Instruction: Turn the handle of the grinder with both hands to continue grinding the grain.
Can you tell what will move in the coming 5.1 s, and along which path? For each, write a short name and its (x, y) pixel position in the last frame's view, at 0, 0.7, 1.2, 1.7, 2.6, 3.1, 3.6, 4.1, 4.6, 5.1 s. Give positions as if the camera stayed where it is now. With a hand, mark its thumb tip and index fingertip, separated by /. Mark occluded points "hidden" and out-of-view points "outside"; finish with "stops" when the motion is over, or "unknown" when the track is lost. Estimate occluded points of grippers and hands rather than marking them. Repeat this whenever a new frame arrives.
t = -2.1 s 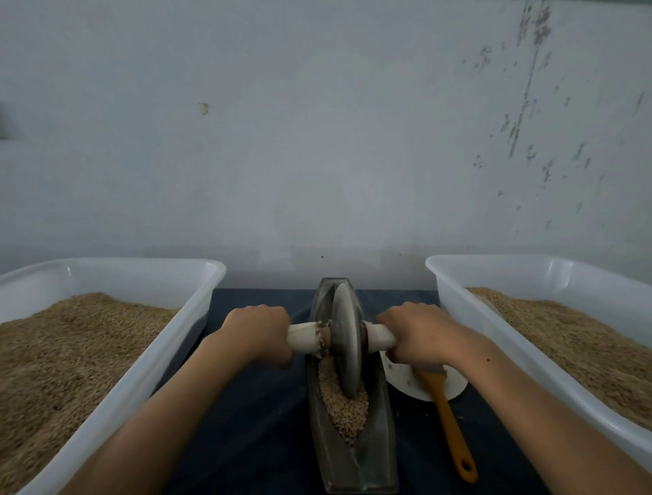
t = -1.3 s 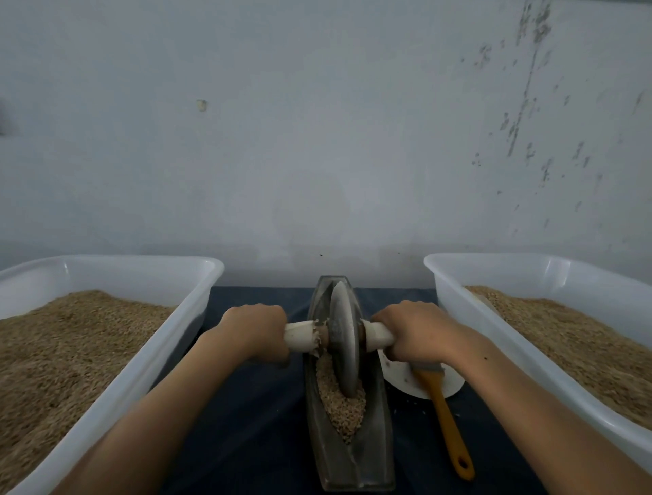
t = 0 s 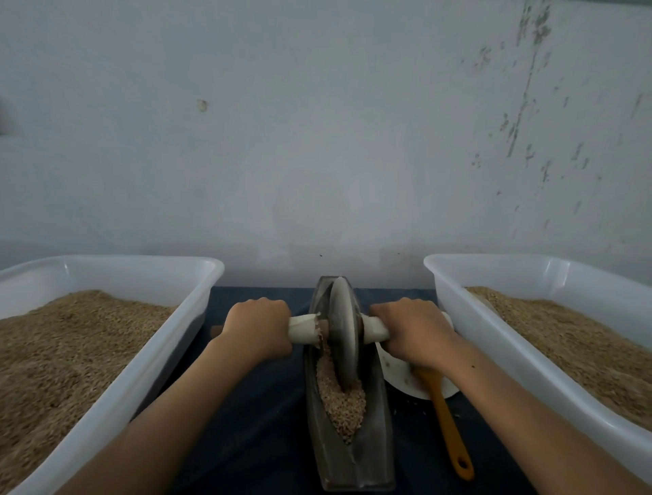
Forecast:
left hand: (287, 337)/(281, 319) (292, 326)/(287, 315) (288, 337)/(283, 319) (286, 348)/(280, 324) (284, 351)/(281, 326) (288, 327)/(284, 314) (286, 336)/(282, 320) (285, 349)/(280, 326) (289, 321)/(289, 310) (285, 348)/(281, 327)
right hand: (378, 331)/(375, 328) (379, 324)/(375, 322) (381, 337)/(375, 333) (383, 342)/(374, 336) (386, 351)/(377, 340) (376, 328)/(373, 322) (379, 336)/(373, 330) (382, 344)/(374, 336) (375, 324)/(373, 319) (381, 339)/(374, 334)

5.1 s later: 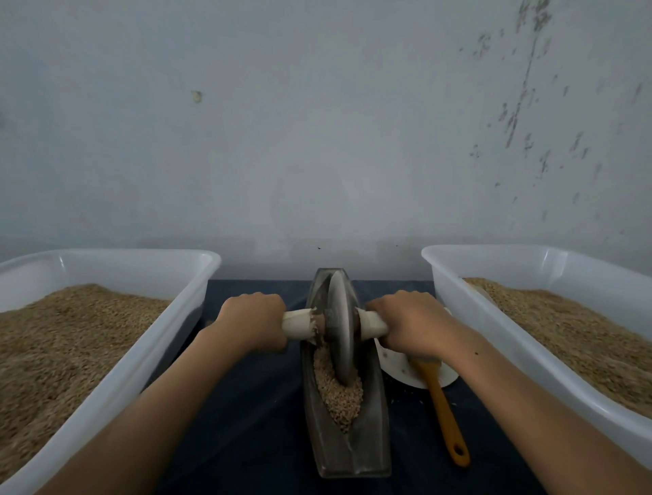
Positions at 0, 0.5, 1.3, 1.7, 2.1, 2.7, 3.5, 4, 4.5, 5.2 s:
left hand: (283, 340)/(278, 318) (283, 337)/(278, 315) (282, 336)/(277, 314) (285, 319)/(284, 305) (284, 333)/(281, 314) (286, 317)/(286, 306) (288, 312)/(288, 303) (286, 328)/(284, 313) (284, 335)/(282, 315) (286, 335)/(282, 313)
right hand: (379, 329)/(372, 325) (379, 327)/(373, 323) (378, 329)/(369, 322) (372, 319)/(368, 314) (377, 330)/(371, 323) (372, 312)/(370, 306) (371, 315)/(371, 310) (373, 328)/(372, 323) (374, 334)/(370, 326) (373, 327)/(370, 321)

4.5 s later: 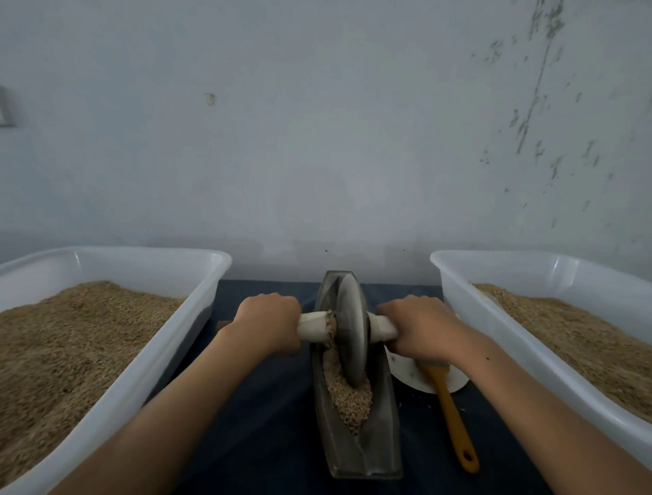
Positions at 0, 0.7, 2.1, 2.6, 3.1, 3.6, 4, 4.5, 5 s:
left hand: (293, 336)/(291, 316) (295, 337)/(291, 315) (301, 311)/(299, 301) (298, 323)/(297, 308) (294, 343)/(294, 319) (301, 310)/(300, 300) (293, 340)/(292, 319) (296, 323)/(294, 308) (300, 312)/(298, 302)
right hand: (382, 337)/(379, 330) (381, 330)/(379, 325) (379, 321)/(380, 316) (380, 326)/(378, 322) (387, 342)/(378, 333) (378, 317)/(379, 312) (386, 342)/(378, 332) (381, 324)/(379, 319) (380, 318)/(380, 314)

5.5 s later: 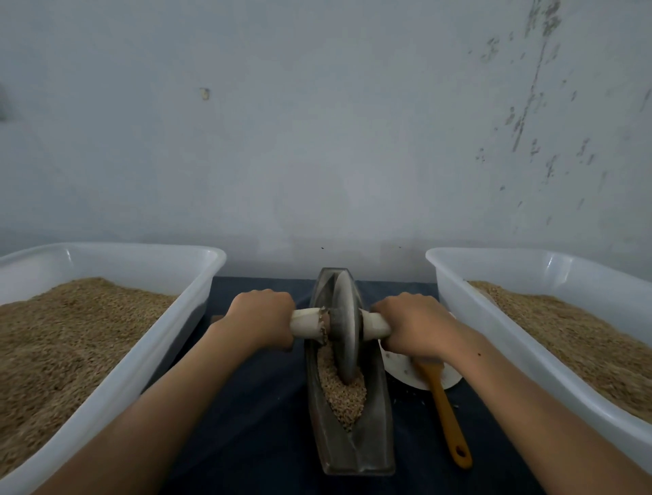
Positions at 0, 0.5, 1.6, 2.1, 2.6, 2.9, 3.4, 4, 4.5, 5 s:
left hand: (288, 336)/(287, 314) (289, 321)/(289, 305) (292, 318)/(292, 307) (288, 337)/(286, 314) (292, 315)/(291, 303) (289, 335)/(287, 314) (291, 321)/(289, 306) (293, 311)/(292, 301) (290, 329)/(288, 311) (287, 340)/(287, 315)
right hand: (381, 335)/(373, 327) (378, 322)/(373, 318) (376, 322)/(372, 319) (383, 338)/(373, 330) (378, 318)/(375, 313) (382, 338)/(375, 328) (381, 327)/(375, 321) (378, 315)/(376, 310) (382, 334)/(376, 326) (386, 340)/(378, 332)

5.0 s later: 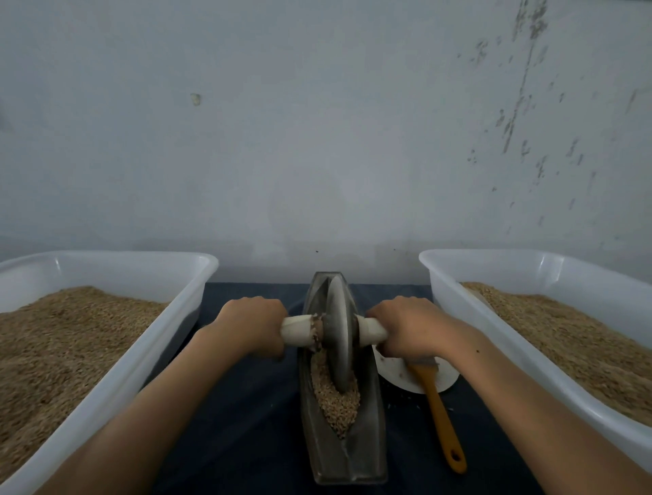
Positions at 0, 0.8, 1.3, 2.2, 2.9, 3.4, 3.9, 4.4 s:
left hand: (281, 346)/(280, 321) (280, 343)/(279, 318) (288, 309)/(287, 300) (285, 320)/(284, 307) (288, 312)/(287, 300) (278, 340)/(278, 318) (280, 332)/(280, 314) (283, 314)/(282, 304)
right hand: (380, 344)/(372, 336) (378, 346)/(372, 336) (368, 316)/(368, 313) (373, 327)/(367, 322) (368, 319)/(368, 315) (376, 342)/(367, 332) (372, 332)/(366, 325) (369, 317)/(364, 311)

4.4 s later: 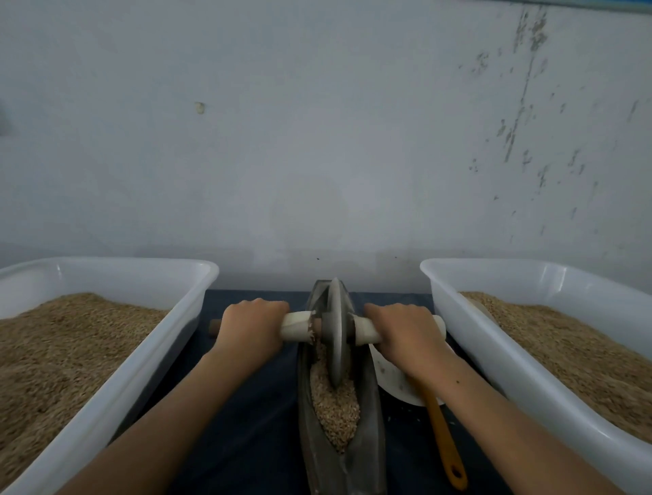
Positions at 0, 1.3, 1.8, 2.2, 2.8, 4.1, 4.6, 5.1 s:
metal grinding wheel with wrapped handles: (336, 329) (340, 345) (338, 333) (340, 345) (339, 341) (337, 333) (341, 347) (337, 329)
left hand: (283, 324)/(282, 313) (276, 364)/(276, 336) (282, 328)/(282, 313) (277, 361)/(277, 335) (277, 357)/(275, 331) (281, 330)/(281, 314) (276, 367)/(273, 341) (287, 318)/(283, 308)
right hand: (369, 327)/(365, 321) (381, 366)/(371, 348) (373, 337)/(369, 331) (383, 365)/(367, 348) (377, 361)/(367, 345) (374, 340)/(365, 334) (384, 370)/(370, 350) (370, 327)/(366, 325)

